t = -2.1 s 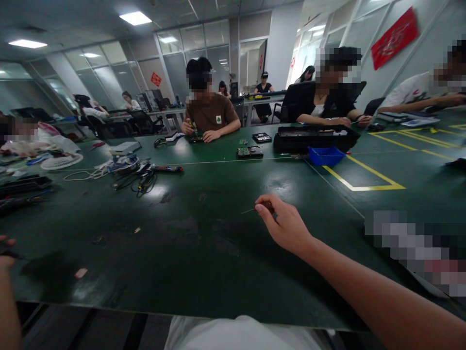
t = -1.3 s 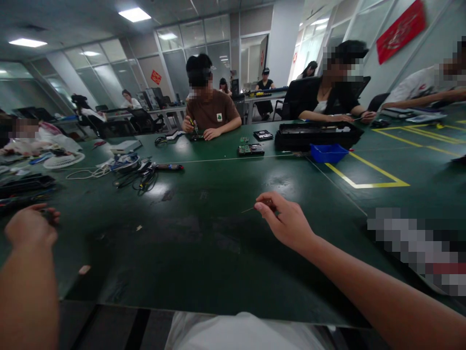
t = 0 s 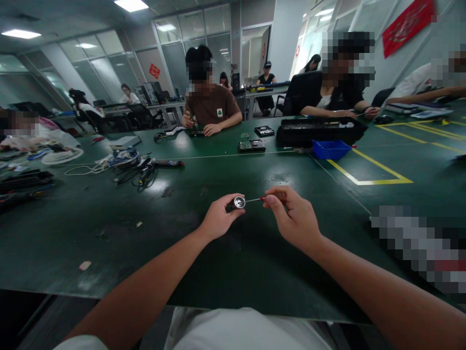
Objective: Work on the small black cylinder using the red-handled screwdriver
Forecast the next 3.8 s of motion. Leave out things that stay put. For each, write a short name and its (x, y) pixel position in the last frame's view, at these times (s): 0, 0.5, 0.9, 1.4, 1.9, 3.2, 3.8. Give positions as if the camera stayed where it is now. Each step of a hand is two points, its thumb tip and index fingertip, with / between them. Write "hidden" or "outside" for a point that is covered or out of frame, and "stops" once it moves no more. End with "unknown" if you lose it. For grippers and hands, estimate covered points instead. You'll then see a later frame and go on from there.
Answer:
left hand: (244, 211)/(244, 195) (246, 215)/(250, 203) (244, 213)/(248, 200) (245, 213)/(248, 201) stops
right hand: (268, 196)/(266, 194) (266, 200)/(264, 200) (264, 204)/(258, 199) (263, 201)/(259, 198) (277, 184)/(272, 192) (269, 197)/(267, 199) (269, 194)/(268, 199)

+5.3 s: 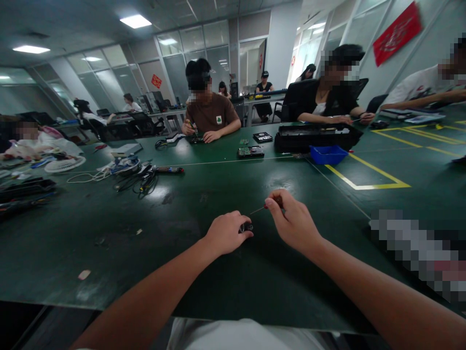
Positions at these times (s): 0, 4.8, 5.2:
right hand: (267, 200)/(267, 203) (260, 204)/(260, 207) (257, 207)/(256, 208)

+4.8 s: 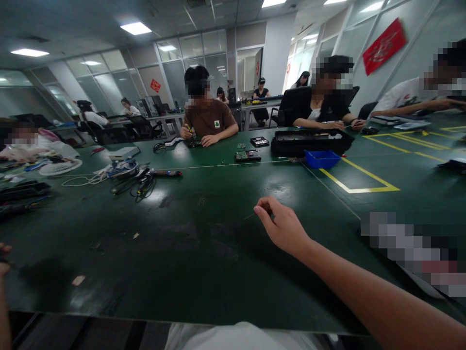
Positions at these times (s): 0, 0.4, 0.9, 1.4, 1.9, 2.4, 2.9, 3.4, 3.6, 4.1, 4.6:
red-handled screwdriver: (258, 211) (257, 212) (264, 204) (260, 212) (260, 208) (259, 208) (257, 216) (258, 214) (259, 216) (259, 212) (266, 204)
small black cylinder with silver rim: hidden (109, 204) (210, 199) (236, 214) (233, 212) (235, 216) stops
right hand: (257, 208)/(257, 210) (253, 211)/(253, 212) (261, 205)/(259, 202) (264, 211)/(262, 206) (263, 206)/(260, 205) (261, 205)/(260, 205) (258, 216)/(251, 210) (261, 213)/(254, 201) (262, 211)/(256, 208) (262, 211)/(259, 206) (274, 192)/(268, 198)

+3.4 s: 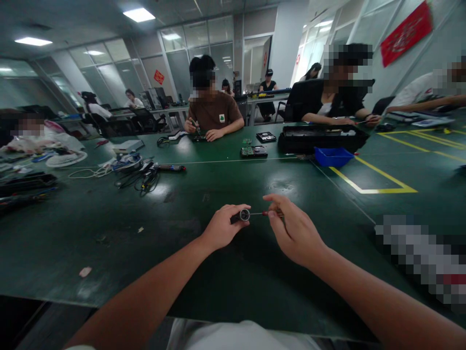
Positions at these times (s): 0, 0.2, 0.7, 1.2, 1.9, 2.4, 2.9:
red-handled screwdriver: (267, 213) (267, 215) (267, 211) (274, 203) (268, 209) (271, 205) (276, 202)
small black cylinder with silver rim: (242, 216) (244, 217) (240, 213) (243, 213) (244, 217) (239, 211) (247, 228)
left hand: (248, 223)/(252, 208) (249, 223)/(253, 210) (246, 219)/(249, 205) (248, 220)/(251, 206) (249, 225)/(253, 209) (245, 218)/(246, 207) (262, 236)/(259, 229)
right hand: (269, 212)/(262, 199) (270, 210)/(263, 207) (270, 210)/(267, 204) (283, 190)/(277, 196) (272, 205)/(269, 207) (274, 201)/(272, 203) (279, 198)/(276, 200)

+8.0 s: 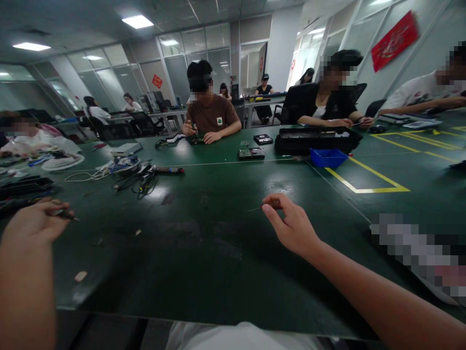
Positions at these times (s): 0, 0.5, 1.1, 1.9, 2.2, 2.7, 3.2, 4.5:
red-handled screwdriver: (264, 207) (271, 213) (267, 209) (265, 213) (265, 213) (263, 215) stops
small black cylinder with silver rim: hidden (223, 197) (240, 214) (241, 215) (238, 211) (237, 212) (237, 216) (235, 216)
right hand: (266, 207)/(263, 204) (268, 205)/(270, 209) (271, 207)/(269, 204) (267, 213)/(265, 213) (270, 214)/(264, 206) (266, 214)/(262, 210) (266, 214)/(262, 212) (265, 217)/(261, 211)

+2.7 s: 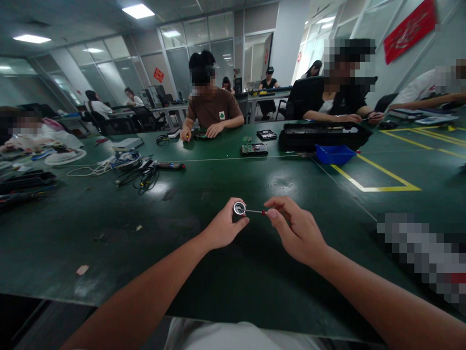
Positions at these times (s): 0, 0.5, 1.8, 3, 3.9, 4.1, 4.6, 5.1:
left hand: (248, 218)/(246, 208) (249, 218)/(246, 215) (249, 218)/(244, 216) (251, 220)/(246, 218) (246, 224)/(249, 219) (249, 223)/(248, 220) (242, 221)/(245, 217) (246, 219)/(243, 216)
right hand: (269, 212)/(265, 208) (269, 212)/(265, 210) (267, 215)/(263, 209) (266, 213)/(263, 213) (266, 213)/(263, 214) (267, 213)/(264, 209) (267, 206)/(263, 206) (272, 200)/(266, 203)

